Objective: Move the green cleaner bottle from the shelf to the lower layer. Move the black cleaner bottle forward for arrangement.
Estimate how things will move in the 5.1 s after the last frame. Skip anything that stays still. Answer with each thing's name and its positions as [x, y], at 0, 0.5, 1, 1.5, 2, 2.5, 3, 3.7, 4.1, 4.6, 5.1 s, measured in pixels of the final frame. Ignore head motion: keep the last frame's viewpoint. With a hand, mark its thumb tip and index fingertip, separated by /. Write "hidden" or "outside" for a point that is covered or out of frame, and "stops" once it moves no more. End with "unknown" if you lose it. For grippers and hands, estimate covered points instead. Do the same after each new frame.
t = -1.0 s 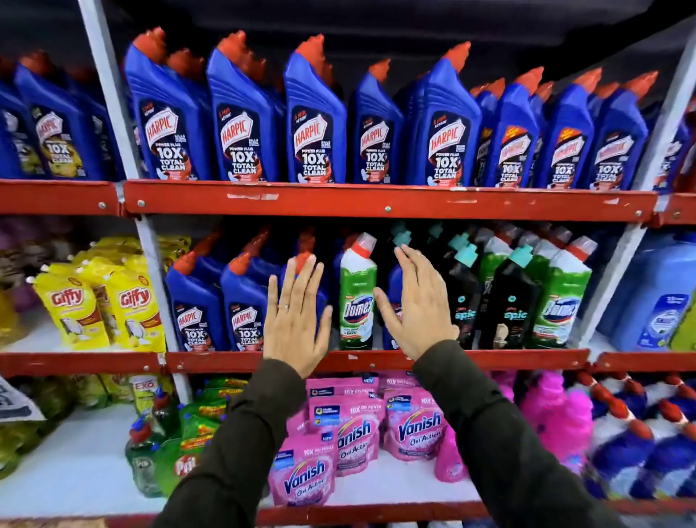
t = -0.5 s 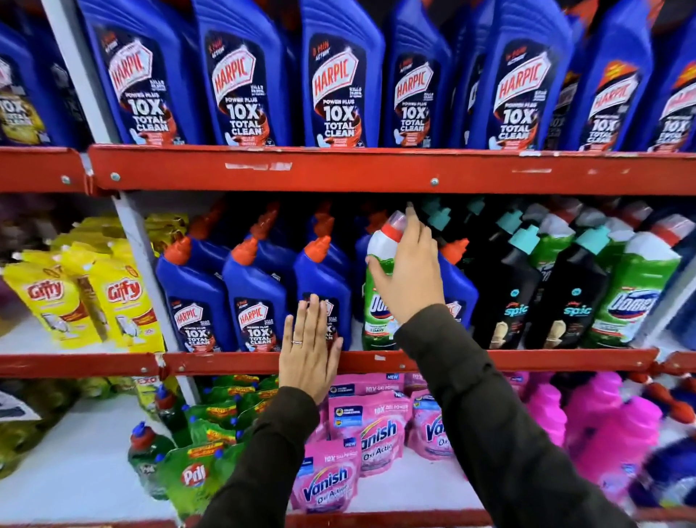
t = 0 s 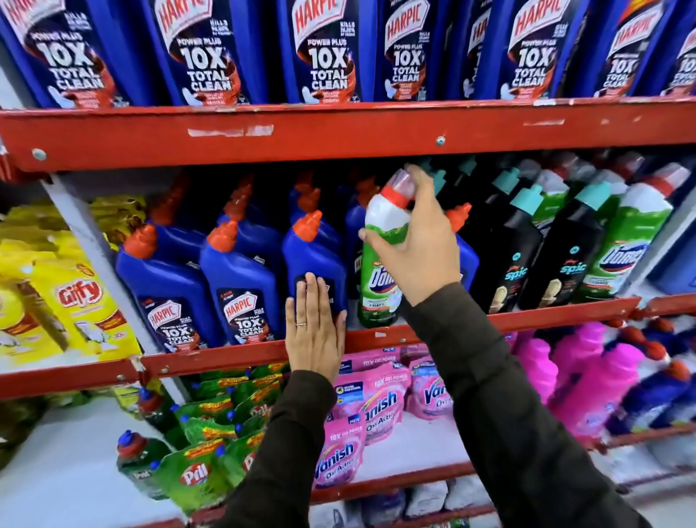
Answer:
green Domex cleaner bottle: [382, 256] [421, 364] [404, 426] stops
small blue Harpic bottle: [465, 261] [465, 261] [465, 261] [465, 261] [428, 269] [383, 274] [391, 274] stops
black Spic cleaner bottle: [565, 253] [565, 253] [565, 253] [565, 253] [565, 253] [565, 253] [576, 230] [574, 243] [470, 261] [449, 263] [456, 263]
right hand: [363, 230]/[408, 169] [397, 336]/[436, 279] [388, 420]/[418, 383] [408, 346]/[454, 308] [406, 255]/[435, 242] [361, 257]/[395, 233] [556, 218]/[583, 201] [561, 234]/[616, 215] [456, 245]/[514, 216] [433, 244]/[478, 218] [419, 327]/[450, 310]

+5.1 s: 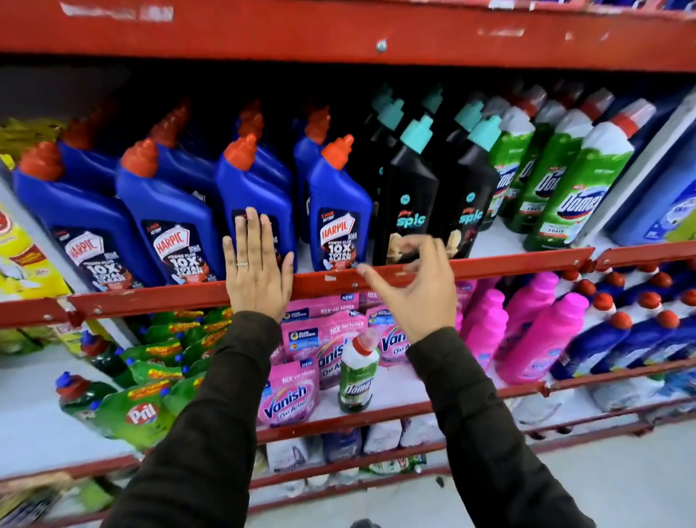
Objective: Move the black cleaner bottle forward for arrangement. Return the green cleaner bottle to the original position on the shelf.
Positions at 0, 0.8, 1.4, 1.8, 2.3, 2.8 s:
green Domex cleaner bottle: [358, 371] [415, 304] [543, 183] [525, 188] stops
left hand: [284, 247]/[255, 213] [283, 241]/[252, 207] [285, 245]/[255, 208] [286, 247]/[254, 209] [285, 250]/[254, 212] [307, 256]/[271, 210]
right hand: [363, 265]/[397, 249] [408, 300]/[438, 265] [533, 177]/[584, 149] [517, 168]/[559, 145] [521, 184]/[574, 141] [544, 186]/[574, 145]

